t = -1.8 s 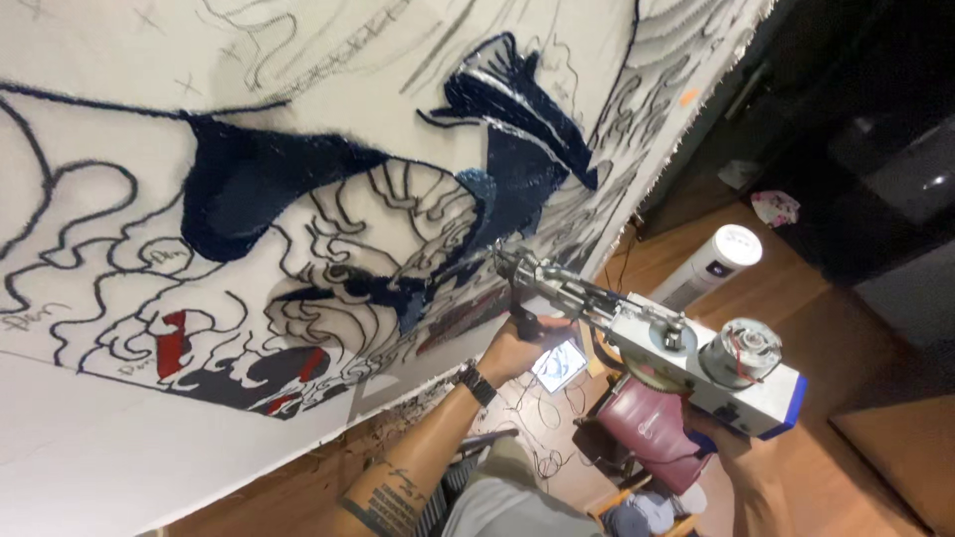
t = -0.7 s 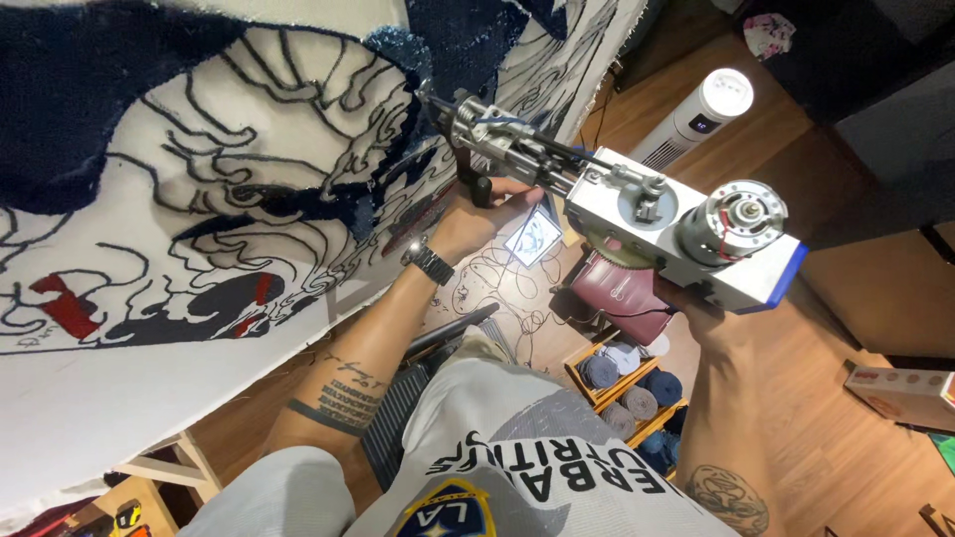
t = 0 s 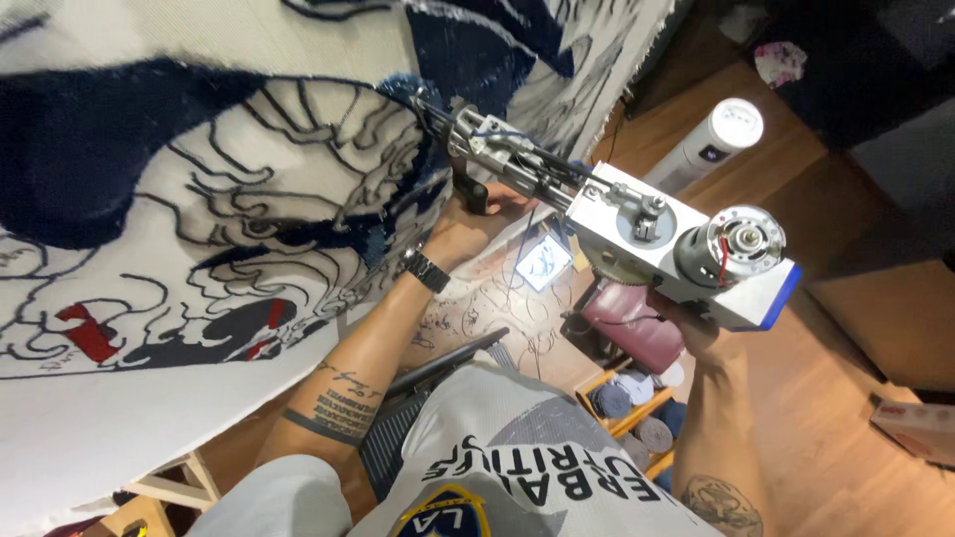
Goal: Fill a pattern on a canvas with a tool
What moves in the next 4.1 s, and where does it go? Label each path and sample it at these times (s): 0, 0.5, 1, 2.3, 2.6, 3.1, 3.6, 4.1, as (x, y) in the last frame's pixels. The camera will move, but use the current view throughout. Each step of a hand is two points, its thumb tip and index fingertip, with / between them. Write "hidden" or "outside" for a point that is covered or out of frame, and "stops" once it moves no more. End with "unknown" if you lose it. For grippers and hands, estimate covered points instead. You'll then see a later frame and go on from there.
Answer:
silver and blue tufting gun: (619, 221) (576, 211) (565, 201) (550, 190) (528, 194) (549, 191) (590, 207) (589, 219)
left hand: (529, 203)/(525, 190) (490, 198)/(481, 195) (473, 185)/(460, 195) (457, 173)/(447, 185) (444, 164)/(430, 187) (473, 184)/(471, 158) (510, 205)/(520, 187) (511, 210)/(505, 215)
right hand: (644, 298)/(637, 286) (583, 286)/(584, 303) (574, 273)/(578, 291) (565, 259)/(566, 272) (546, 258)/(560, 239) (565, 275)/(588, 245) (613, 289)/(616, 277) (607, 300)/(614, 263)

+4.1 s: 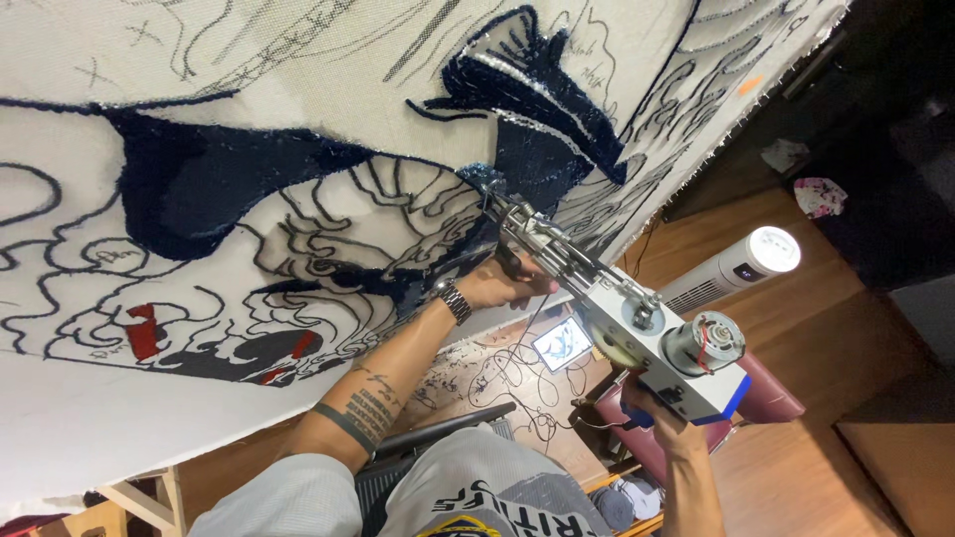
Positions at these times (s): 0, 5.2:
left hand: (552, 288)/(544, 291) (535, 308)/(537, 292)

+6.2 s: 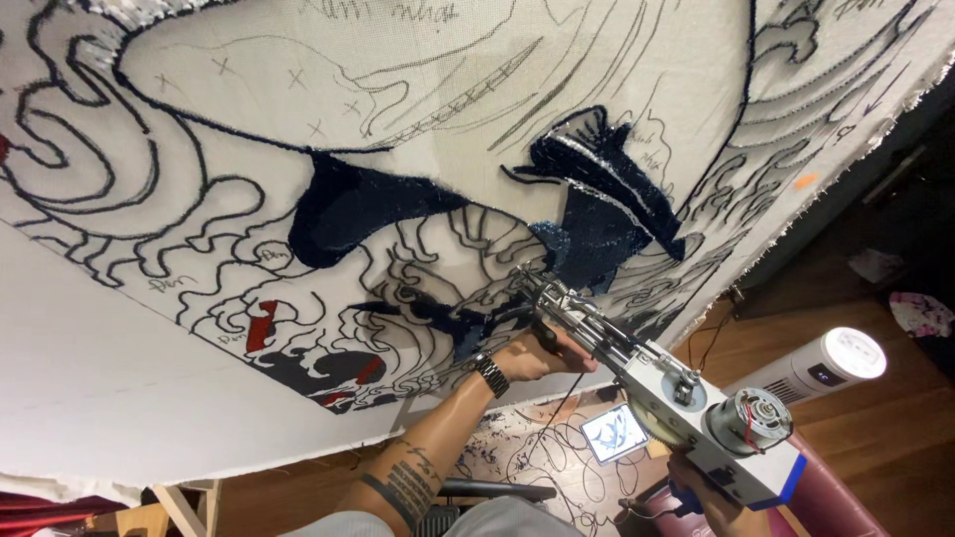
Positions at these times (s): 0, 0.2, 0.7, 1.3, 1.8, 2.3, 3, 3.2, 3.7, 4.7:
silver and blue tufting gun: (664, 388) (668, 387) (668, 384) (653, 356) (653, 347) (648, 341) (614, 320) (594, 323) (615, 316) (591, 319)
left hand: (591, 370)/(595, 358) (587, 370)/(593, 360) (591, 369)/(590, 365) (585, 323)/(561, 324) (578, 309)/(546, 316) (575, 306)/(539, 312) (555, 286)/(528, 290) (547, 279)/(512, 280) (547, 276)/(512, 279) (531, 264)/(511, 271)

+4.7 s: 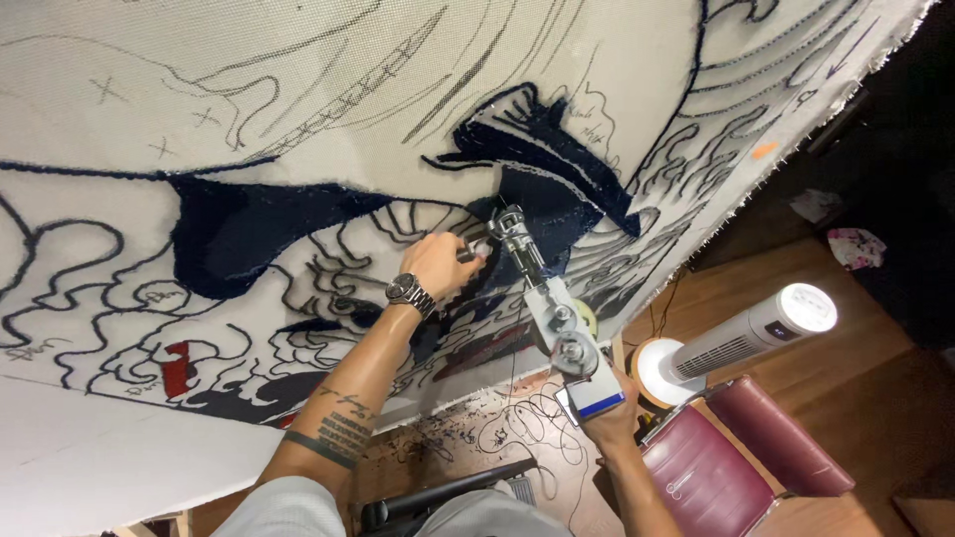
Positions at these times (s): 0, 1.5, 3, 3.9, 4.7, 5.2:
silver and blue tufting gun: (555, 313) (556, 310) (558, 295) (567, 283) (612, 304) (650, 332)
left hand: (485, 261)/(464, 270) (473, 252)/(454, 273) (475, 234)/(451, 258) (476, 221)/(451, 246) (532, 277)/(547, 262) (563, 304)/(578, 302)
right hand: (565, 382)/(585, 353) (555, 386)/(566, 370) (559, 370)/(565, 357) (565, 365)/(572, 347) (608, 390)/(618, 377) (651, 413)/(662, 434)

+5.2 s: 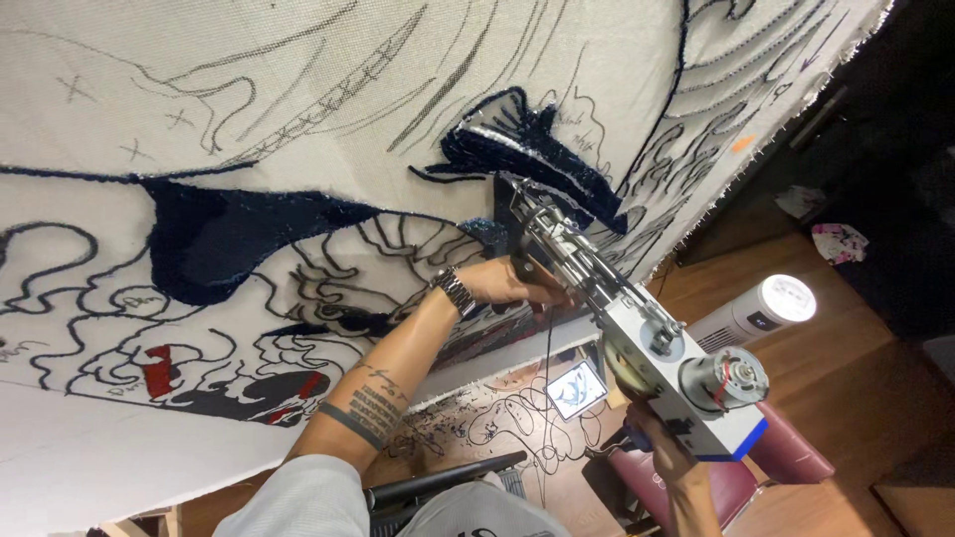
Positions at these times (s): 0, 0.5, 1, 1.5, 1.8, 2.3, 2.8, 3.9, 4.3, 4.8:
silver and blue tufting gun: (639, 328) (632, 341) (619, 337) (613, 335) (612, 333) (603, 324) (557, 300) (552, 293) (553, 288) (558, 281)
left hand: (552, 300)/(568, 299) (554, 321)/(564, 322) (538, 322)/(544, 324) (526, 324)/(536, 326) (528, 325)/(535, 327) (523, 315)/(526, 316) (497, 266)/(465, 278) (472, 235)/(441, 257) (471, 227)/(440, 252) (470, 218)/(436, 243)
right hand: (639, 409)/(649, 429) (638, 421)/(637, 441) (627, 419)/(633, 428) (626, 415)/(631, 409) (628, 414)/(635, 411) (615, 402)/(623, 398) (566, 382)/(579, 364) (561, 376)/(561, 372) (562, 371)/(565, 365) (568, 365)/(569, 361)

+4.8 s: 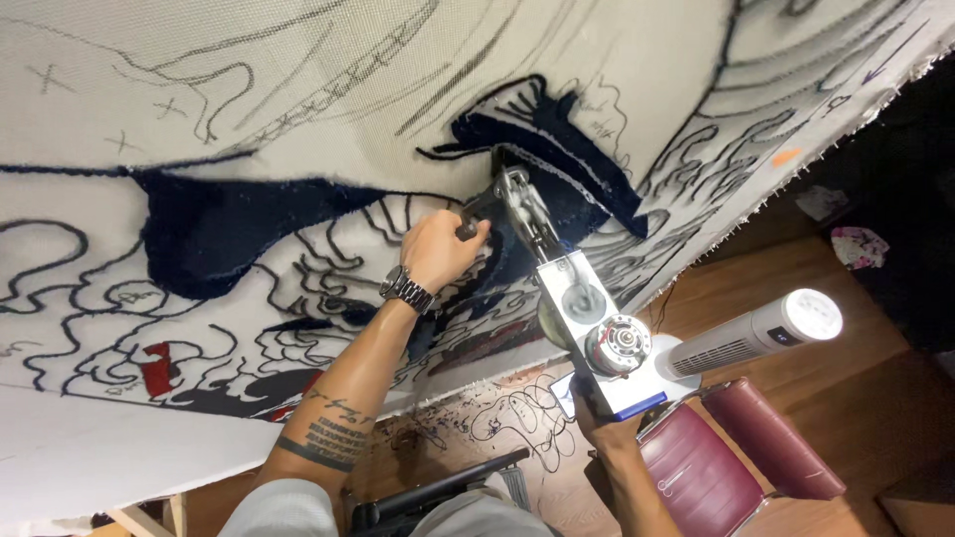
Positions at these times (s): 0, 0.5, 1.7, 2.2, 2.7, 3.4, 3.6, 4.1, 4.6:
silver and blue tufting gun: (575, 289) (578, 284) (676, 366) (693, 392) (731, 418) (686, 389) (672, 377) (647, 363) (642, 361)
left hand: (485, 221)/(448, 247) (484, 218)/(458, 251) (586, 334)/(586, 342) (580, 364)/(590, 350) (613, 380)/(606, 371) (558, 355)/(552, 356) (556, 357)/(564, 351) (560, 341)/(565, 312) (556, 346)/(566, 338)
right hand: (582, 377)/(583, 373) (588, 380)/(590, 373) (679, 465)/(671, 474) (696, 484)/(696, 472) (723, 504)/(718, 481) (689, 476)/(693, 454) (676, 466)/(677, 459) (657, 455)/(656, 436) (653, 450)/(652, 448)

